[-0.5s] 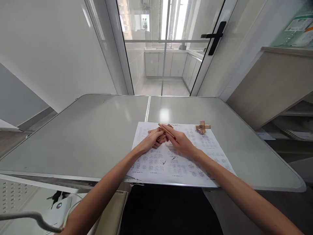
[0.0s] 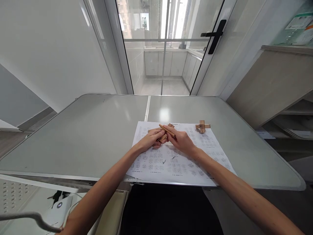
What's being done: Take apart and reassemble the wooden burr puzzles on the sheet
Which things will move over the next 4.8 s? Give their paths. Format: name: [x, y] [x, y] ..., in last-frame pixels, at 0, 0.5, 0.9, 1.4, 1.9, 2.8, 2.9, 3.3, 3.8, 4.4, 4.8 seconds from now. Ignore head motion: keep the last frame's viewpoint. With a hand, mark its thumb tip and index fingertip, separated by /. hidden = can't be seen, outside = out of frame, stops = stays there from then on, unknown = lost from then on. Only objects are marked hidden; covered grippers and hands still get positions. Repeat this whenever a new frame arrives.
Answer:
partly assembled wooden burr puzzle: [165, 133] [148, 118] [156, 122] [156, 121] [155, 120] [156, 121] [156, 121] [157, 121] [158, 122] [160, 123] [161, 124]
notched wooden puzzle slat: [151, 131] [151, 131] [160, 133] [161, 136] [170, 127] [173, 120] [174, 120] [177, 121] [170, 124] [171, 125] [168, 127]
left hand: [167, 131]/[164, 139] [147, 117]/[151, 122] [155, 121]/[158, 126] [156, 121]/[158, 125] [155, 120]/[158, 125] [156, 121]/[158, 126] [156, 121]/[158, 126] [156, 121]/[158, 126] [158, 122]/[159, 127] [160, 123]/[161, 128] [161, 124]/[161, 130]
right hand: [168, 135]/[162, 126] [165, 138]/[160, 129] [164, 134]/[160, 131] [162, 139]/[165, 138] [168, 129]/[170, 131] [175, 122]/[173, 123] [176, 121]/[174, 122] [179, 118]/[175, 122] [173, 125]/[167, 122] [174, 125]/[170, 122] [171, 126]/[170, 126]

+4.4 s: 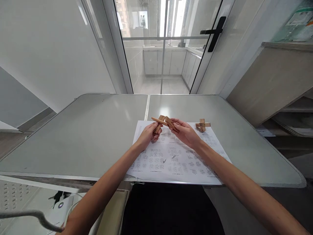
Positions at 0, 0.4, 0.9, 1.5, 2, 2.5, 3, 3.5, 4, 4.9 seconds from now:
notched wooden puzzle slat: [171, 124] [168, 126] [168, 122] [167, 123] [165, 123] [165, 123] [164, 124] stops
left hand: [159, 122]/[161, 127] [161, 123]/[161, 129] [160, 123]/[162, 129] [161, 123]/[160, 131] [159, 122]/[158, 130] [159, 122]/[159, 131] [161, 123]/[158, 133] [162, 123]/[156, 135] [161, 123]/[160, 132] [159, 122]/[163, 126]
right hand: [174, 123]/[170, 121] [171, 125]/[170, 125] [172, 124]/[170, 128] [170, 125]/[169, 130] [170, 125]/[168, 130] [169, 127]/[164, 128] [169, 128]/[166, 130] [168, 128]/[165, 131] [168, 131]/[167, 135] [167, 130]/[166, 134]

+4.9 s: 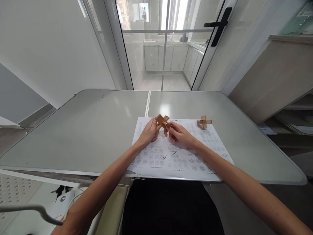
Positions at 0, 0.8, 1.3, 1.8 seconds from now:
partly assembled wooden burr puzzle: [162, 122] [163, 125] [163, 126] [177, 113]
notched wooden puzzle slat: [163, 122] [162, 125] [161, 125] [176, 113]
right hand: [167, 127]/[167, 131] [166, 130]/[165, 133] [163, 131]/[162, 134] [178, 116]/[178, 121]

